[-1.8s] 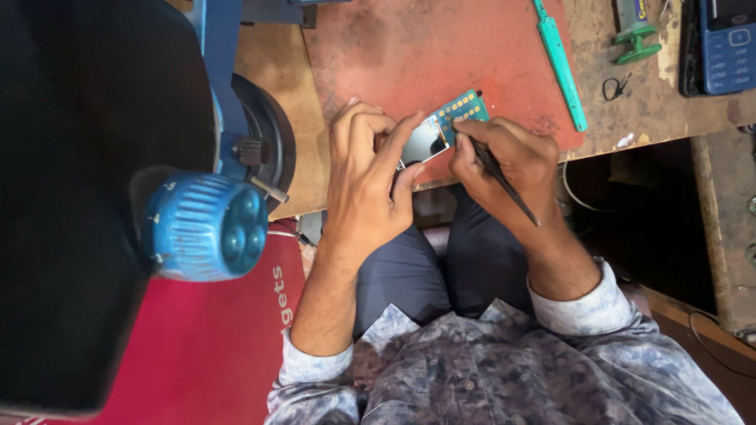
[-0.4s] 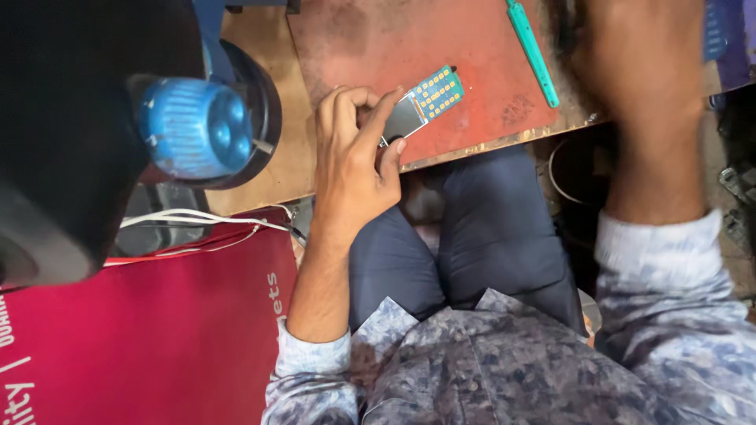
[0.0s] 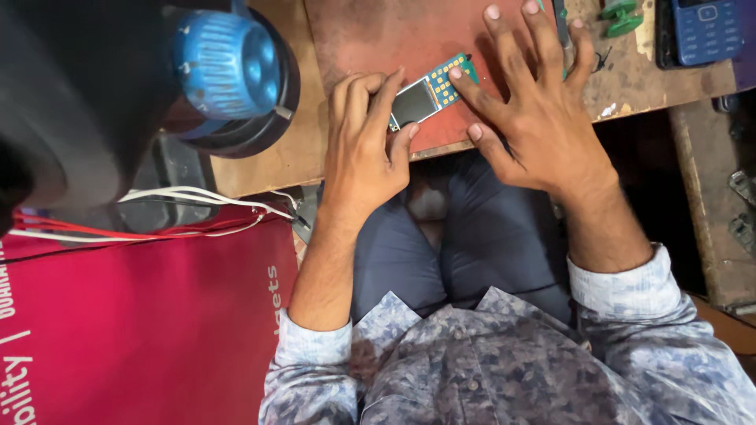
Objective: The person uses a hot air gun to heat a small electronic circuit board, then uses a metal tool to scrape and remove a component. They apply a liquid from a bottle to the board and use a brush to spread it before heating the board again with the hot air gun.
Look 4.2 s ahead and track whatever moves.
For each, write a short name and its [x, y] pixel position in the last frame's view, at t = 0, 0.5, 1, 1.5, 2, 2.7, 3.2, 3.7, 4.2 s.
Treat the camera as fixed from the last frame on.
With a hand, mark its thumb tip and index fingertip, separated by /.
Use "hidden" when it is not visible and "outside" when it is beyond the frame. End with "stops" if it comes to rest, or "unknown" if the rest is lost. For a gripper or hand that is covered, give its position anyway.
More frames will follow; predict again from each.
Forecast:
blue phone circuit board: [431, 94] [430, 91] [429, 87] [437, 95] [432, 93] [428, 87] [416, 78] [418, 81] [421, 83]
left hand: [411, 130]/[398, 72] [412, 127]/[393, 65] [412, 115]/[384, 59] [410, 113]/[406, 91] [406, 112]/[406, 91] [409, 121]/[408, 97] [388, 111]/[383, 89] [391, 115]/[387, 94] [395, 122]/[393, 101]
right hand: [468, 126]/[450, 71] [471, 128]/[455, 77] [437, 116]/[444, 52] [453, 88]/[440, 67] [447, 86]/[454, 71] [448, 65]/[451, 54] [406, 113]/[419, 99] [404, 121]/[414, 113] [412, 129]/[412, 120]

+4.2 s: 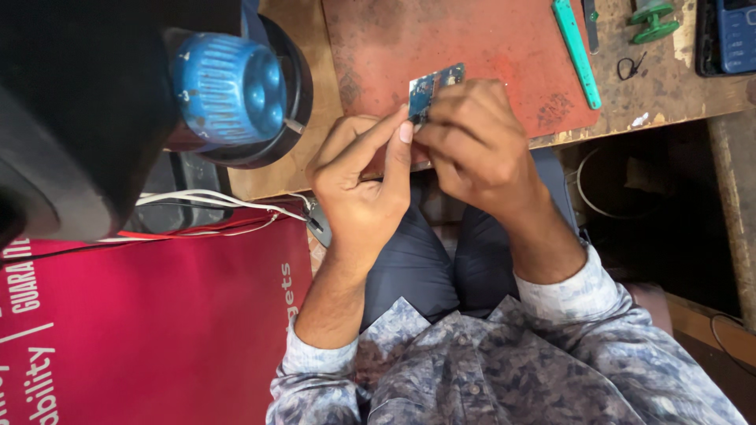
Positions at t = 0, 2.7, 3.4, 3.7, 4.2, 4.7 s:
blue phone circuit board: [433, 90] [424, 107] stops
white oil bottle with red cap: hidden hidden [561, 103] [553, 102] [530, 87] [537, 102]
left hand: [406, 128]/[404, 108] [423, 134]/[409, 81] [424, 131]/[406, 77] [423, 133]/[402, 69] [428, 135]/[409, 64] [424, 132]/[406, 64]
right hand: [423, 136]/[423, 127] [568, 25]/[582, 5] [536, 122]/[571, 82] [532, 121]/[562, 82] [509, 107]/[538, 65] [512, 121]/[543, 76]

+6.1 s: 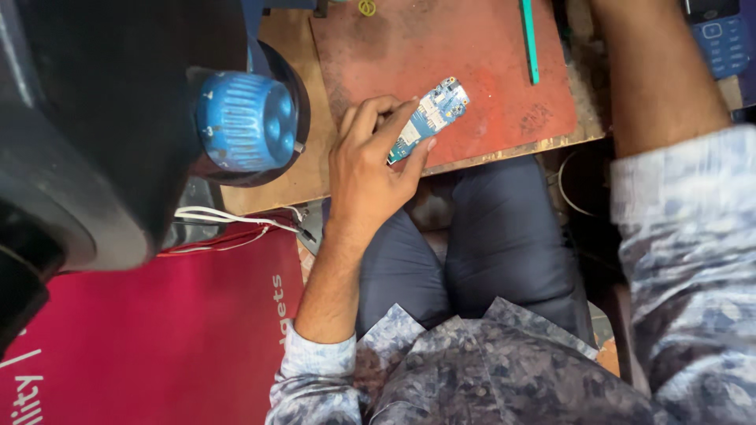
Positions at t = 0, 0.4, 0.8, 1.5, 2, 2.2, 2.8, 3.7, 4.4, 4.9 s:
blue phone circuit board: [428, 118] [433, 122] [437, 123] [439, 126] [441, 123] [443, 125] [444, 122] [445, 125] [471, 200] [471, 200]
green toothbrush: [529, 33] [548, 23] [497, 145] [482, 154] [489, 130] [493, 129] [503, 135] [538, 169] outside outside
left hand: [429, 144]/[415, 103] [436, 143]/[418, 107] [436, 140]/[422, 109] [439, 143]/[425, 111] [438, 141]/[416, 95] [439, 141]/[416, 97] [440, 141]/[420, 98] [441, 142]/[429, 110] [313, 306]/[305, 293] [102, 303]/[40, 257]

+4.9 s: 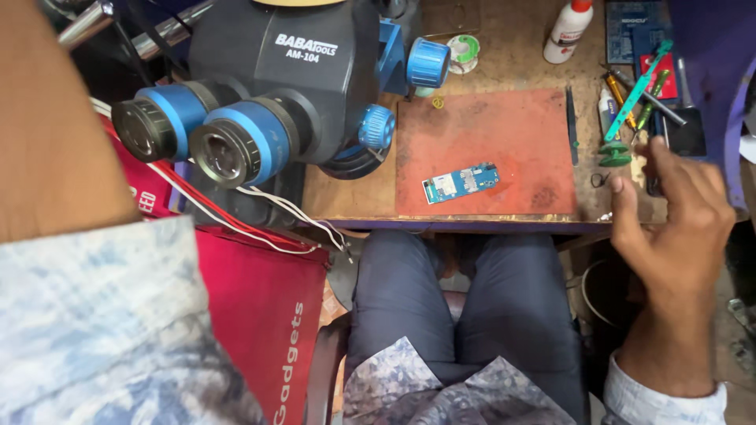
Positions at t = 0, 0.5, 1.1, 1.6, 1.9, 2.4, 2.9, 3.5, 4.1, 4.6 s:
blue phone circuit board: [461, 183] [461, 183] [461, 183] [461, 183] [429, 136] [426, 131] [428, 134] [428, 129] stops
black hot air gun: hidden hidden [413, 238] [590, 94] [560, 71] [550, 83] [546, 133] [505, 201] [501, 198] [498, 204]
left hand: [168, 235]/[136, 192] [194, 216]/[139, 159] [378, 330]/[344, 266] [433, 299]/[429, 289] [417, 166]/[389, 121] [416, 158]/[387, 114] [418, 157]/[389, 119] [417, 151]/[391, 115] stops
right hand: [625, 178]/[656, 146] [681, 188]/[711, 160] [441, 272]/[487, 273] [501, 82]/[547, 70] [506, 58]/[566, 30] [496, 74]/[509, 77] [497, 129]/[521, 118] [465, 199]/[491, 196] [468, 203]/[491, 205] [465, 212]/[488, 210]

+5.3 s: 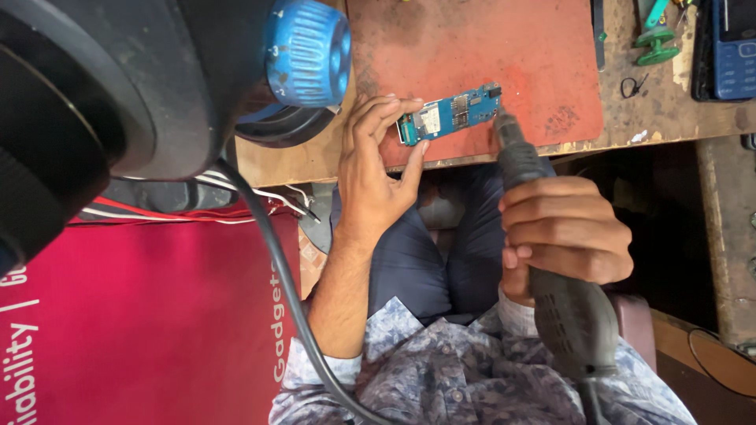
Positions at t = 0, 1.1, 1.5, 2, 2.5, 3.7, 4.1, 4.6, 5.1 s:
black hot air gun: [554, 248] [557, 247] [558, 249] [558, 252] [555, 240] [559, 240] [566, 242] [596, 248] [598, 250]
right hand: [502, 248]/[529, 245] [507, 257]/[537, 250] [509, 259]/[541, 254] [507, 259]/[541, 256] [505, 248]/[542, 247] [509, 250]/[547, 243] [513, 252]/[549, 247] [539, 248]/[569, 250] [537, 257]/[564, 255]

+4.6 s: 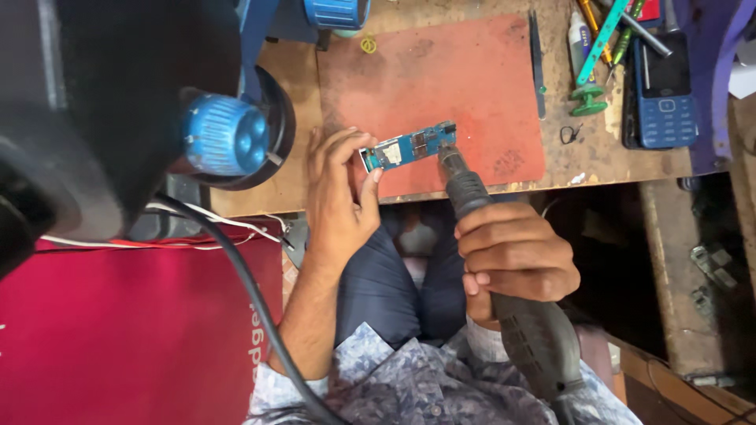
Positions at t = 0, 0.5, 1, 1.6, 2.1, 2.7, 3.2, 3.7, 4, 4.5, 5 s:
black hot air gun: [510, 274] [511, 275] [512, 271] [523, 264] [626, 256] [584, 242] [545, 244] [530, 251] [529, 254] [519, 260] [528, 255]
left hand: [376, 169]/[361, 138] [376, 175]/[361, 143] [376, 168]/[359, 140] [374, 161]/[357, 131] stops
right hand: [462, 273]/[490, 275] [461, 281]/[485, 279] [463, 273]/[485, 273] [468, 264]/[493, 259] [566, 265]/[612, 216] [519, 236]/[561, 211] [493, 220]/[521, 203] [489, 229]/[511, 217] [484, 231]/[505, 217] [480, 235]/[501, 224] [483, 239]/[504, 225]

